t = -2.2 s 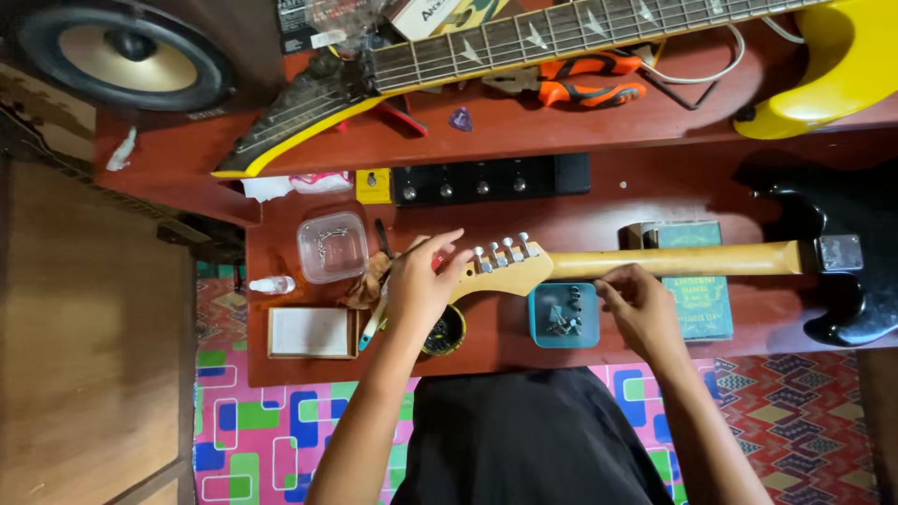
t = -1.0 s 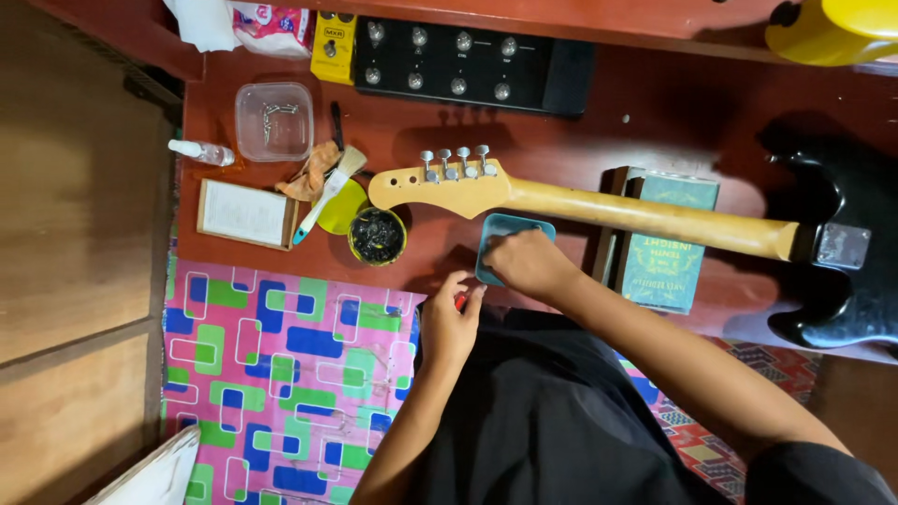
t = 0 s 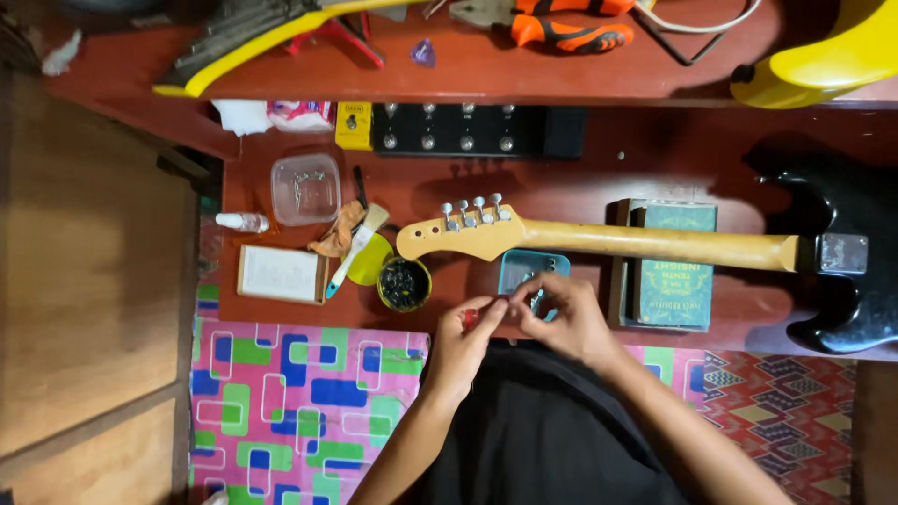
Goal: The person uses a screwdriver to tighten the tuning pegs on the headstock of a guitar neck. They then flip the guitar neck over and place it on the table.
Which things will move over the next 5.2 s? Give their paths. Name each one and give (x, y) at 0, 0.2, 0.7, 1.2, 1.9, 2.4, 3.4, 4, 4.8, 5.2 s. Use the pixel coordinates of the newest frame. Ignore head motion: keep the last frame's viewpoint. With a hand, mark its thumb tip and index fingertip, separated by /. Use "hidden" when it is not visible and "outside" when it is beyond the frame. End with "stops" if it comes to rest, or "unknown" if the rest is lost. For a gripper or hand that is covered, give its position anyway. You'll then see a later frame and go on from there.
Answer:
red-handled screwdriver: (470, 318) (453, 304) (421, 265) (427, 240) (427, 239) (426, 240) (424, 241) (379, 288) (547, 236) (539, 225)
left hand: (512, 299)/(515, 298) (499, 289)/(498, 282) (460, 251)/(464, 244) (439, 229)/(449, 222) (428, 231)/(446, 218) (428, 232)/(445, 218) (439, 233)/(445, 218) (403, 257)/(427, 236) (454, 235)/(444, 217) (452, 230)/(442, 215)
right hand: (512, 310)/(513, 300) (503, 294)/(504, 290) (476, 261)/(482, 261) (469, 242)/(474, 230) (473, 239)/(474, 236) (469, 238)/(470, 235) (462, 242)/(456, 231) (417, 313)/(416, 285) (556, 227)/(547, 227) (546, 217)/(541, 218)

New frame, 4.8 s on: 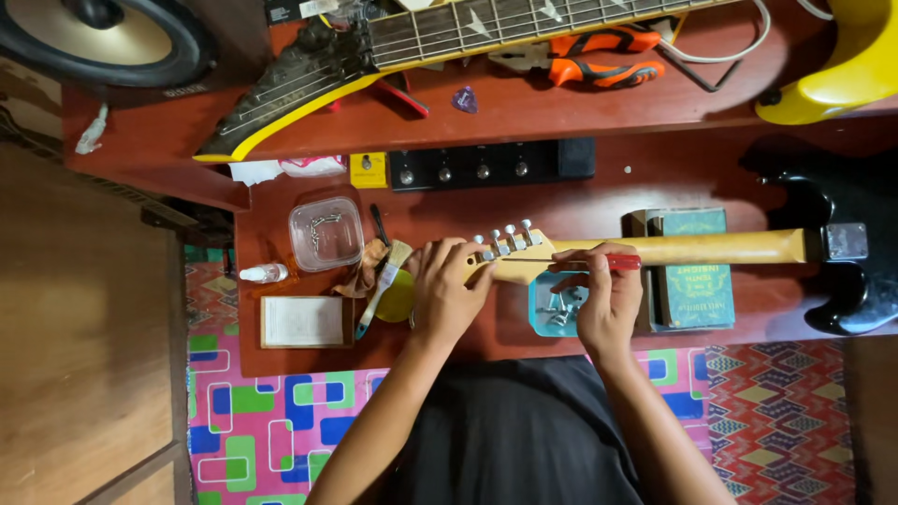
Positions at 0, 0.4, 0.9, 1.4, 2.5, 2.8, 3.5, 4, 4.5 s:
red-handled screwdriver: (596, 261) (587, 251) (582, 250) (587, 246) (570, 239) (558, 246) (551, 253) (541, 260) (530, 255)
left hand: (493, 267)/(484, 251) (492, 262)/(483, 249) (492, 259)/(484, 247) (491, 257)/(484, 247) (492, 256)/(485, 247) (483, 259)/(486, 248) (468, 254)/(489, 242) (553, 266)/(552, 250) (538, 261)/(549, 248)
right hand: (606, 253)/(594, 252) (595, 244)/(586, 243) (588, 242)/(579, 243) (595, 238)/(586, 238) (558, 232)/(557, 236) (539, 240)/(543, 242) (531, 253)/(536, 248) (530, 263)/(529, 254) (538, 263)/(537, 258)

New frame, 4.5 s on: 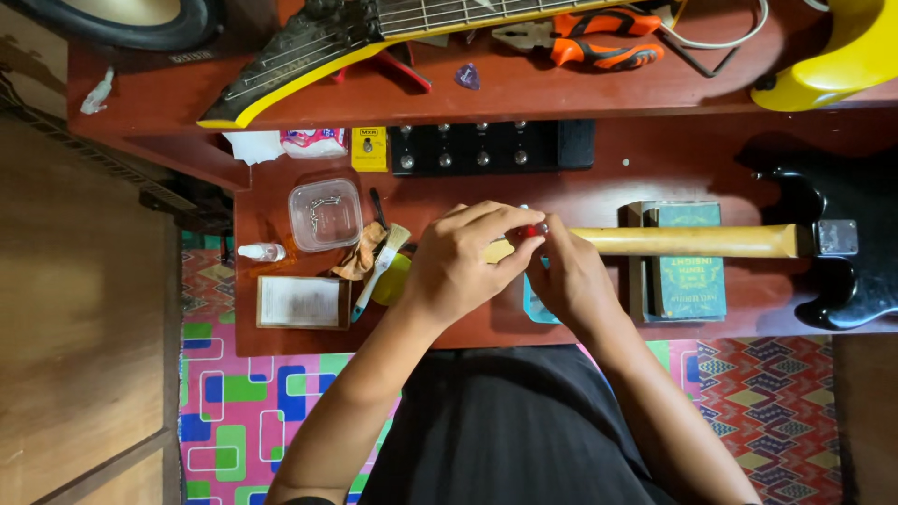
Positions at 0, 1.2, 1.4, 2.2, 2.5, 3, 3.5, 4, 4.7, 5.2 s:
red-handled screwdriver: (525, 233) (519, 220) (520, 210) (531, 229) (526, 213) (521, 212) (520, 214) (522, 220) (530, 217) (432, 167)
left hand: (533, 235)/(543, 221) (533, 223)/(539, 208) (532, 216)/(534, 198) (556, 236)/(561, 215) (530, 216)/(537, 203) (529, 223)/(548, 186) (531, 226)/(539, 204) (544, 227)/(539, 212) (549, 224)/(544, 203) (432, 171)/(443, 144)
right hand: (533, 244)/(532, 238) (516, 224)/(532, 216) (501, 230)/(521, 211) (528, 229)/(543, 235) (524, 228)/(524, 222) (515, 229)/(515, 215) (516, 228)/(523, 218) (525, 226)/(540, 232) (526, 225)/(532, 222) (636, 225)/(643, 215)

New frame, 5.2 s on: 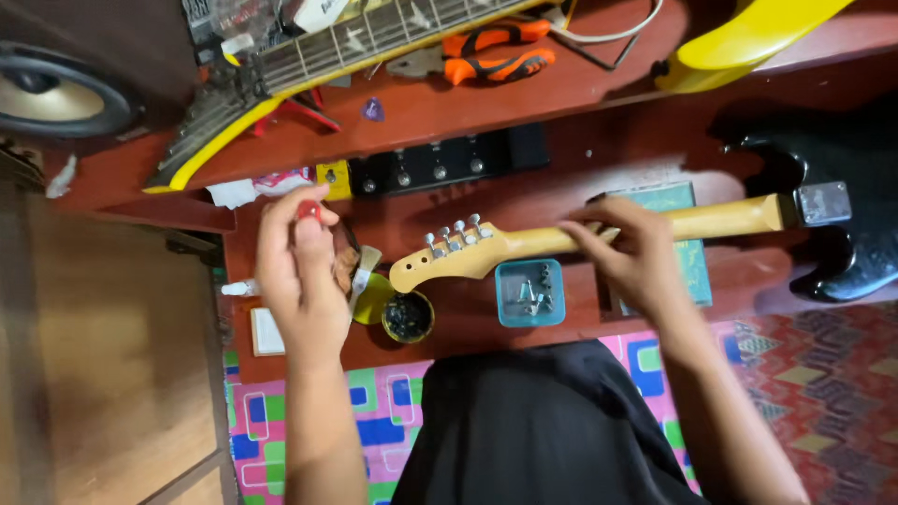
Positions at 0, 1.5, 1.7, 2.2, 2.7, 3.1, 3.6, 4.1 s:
red-handled screwdriver: (309, 213) (365, 268) (375, 252) (390, 237) (393, 243) (386, 248) (399, 278) (394, 281)
chrome tuning peg: hidden (410, 260) (411, 255) (427, 242) (419, 253) (425, 253) (418, 255) (415, 257)
left hand: (303, 219)/(322, 189) (394, 256)/(396, 252) (406, 244)/(407, 243) (410, 239)/(409, 244) (410, 244)/(406, 248) (410, 246)/(405, 239) (419, 269)/(419, 256) (418, 275)/(413, 254)
right hand: (558, 229)/(565, 218) (417, 274)/(415, 243) (411, 273)/(416, 249) (410, 270)/(422, 257) (414, 264)/(421, 256) (428, 273)/(428, 256) (530, 288)/(535, 274) (553, 291)/(560, 281)

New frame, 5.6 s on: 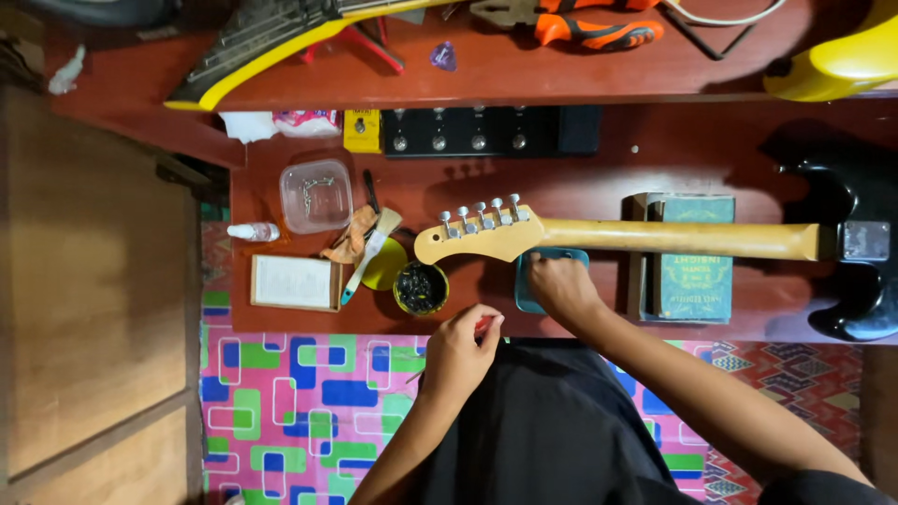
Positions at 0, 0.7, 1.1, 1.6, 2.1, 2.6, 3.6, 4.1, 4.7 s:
red-handled screwdriver: (481, 327) (463, 303) (423, 288) (409, 250) (425, 247) (425, 247) stops
left hand: (499, 321)/(498, 319) (509, 302)/(504, 313) (457, 301)/(463, 291) (454, 259)/(455, 251) (436, 240)/(442, 231) (436, 242)/(444, 230) (437, 238)/(441, 231) stops
right hand: (548, 274)/(542, 269) (513, 310)/(526, 306) (467, 310)/(482, 307) (463, 254)/(464, 250) (472, 246)/(474, 245) (465, 244)/(469, 246) (457, 240)/(462, 244) (462, 240)/(465, 243) (468, 248)/(472, 245)

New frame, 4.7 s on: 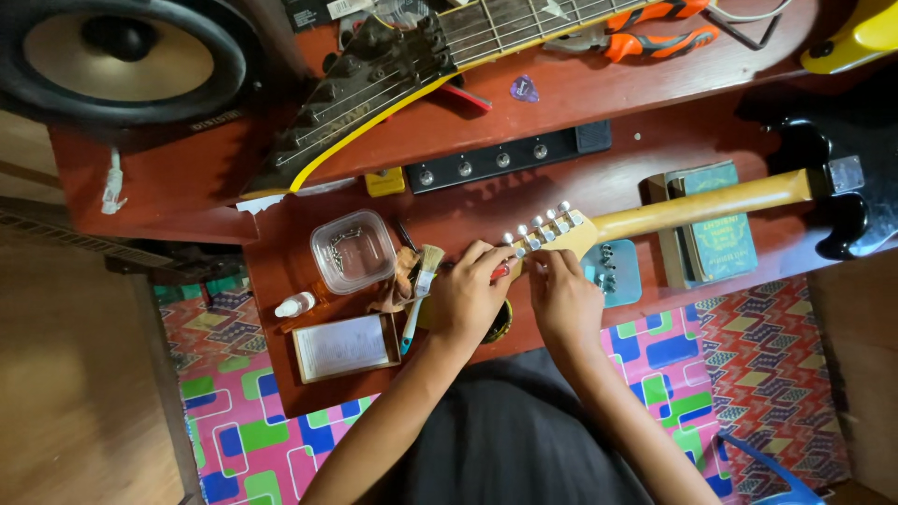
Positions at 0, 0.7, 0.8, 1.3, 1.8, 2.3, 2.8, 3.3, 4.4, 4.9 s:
red-handled screwdriver: (500, 272) (499, 272) (498, 272) (500, 274) (498, 277) (619, 290) (633, 223) (628, 222) (602, 237) (601, 238)
left hand: (513, 263)/(513, 254) (511, 265)/(513, 255) (512, 264)/(514, 254) (516, 265)/(515, 259) (520, 262)/(513, 251) (626, 308)/(603, 236) (541, 258)/(513, 226) (536, 255)/(509, 226) (519, 264)/(504, 231) (524, 263)/(509, 232)
right hand: (534, 267)/(535, 264) (533, 266)/(530, 259) (531, 269)/(530, 259) (536, 267)/(532, 256) (547, 266)/(550, 265) (612, 308)/(597, 299) (633, 222)/(616, 224) (624, 223)/(608, 225) (587, 244)/(587, 239) (584, 244)/(585, 243)

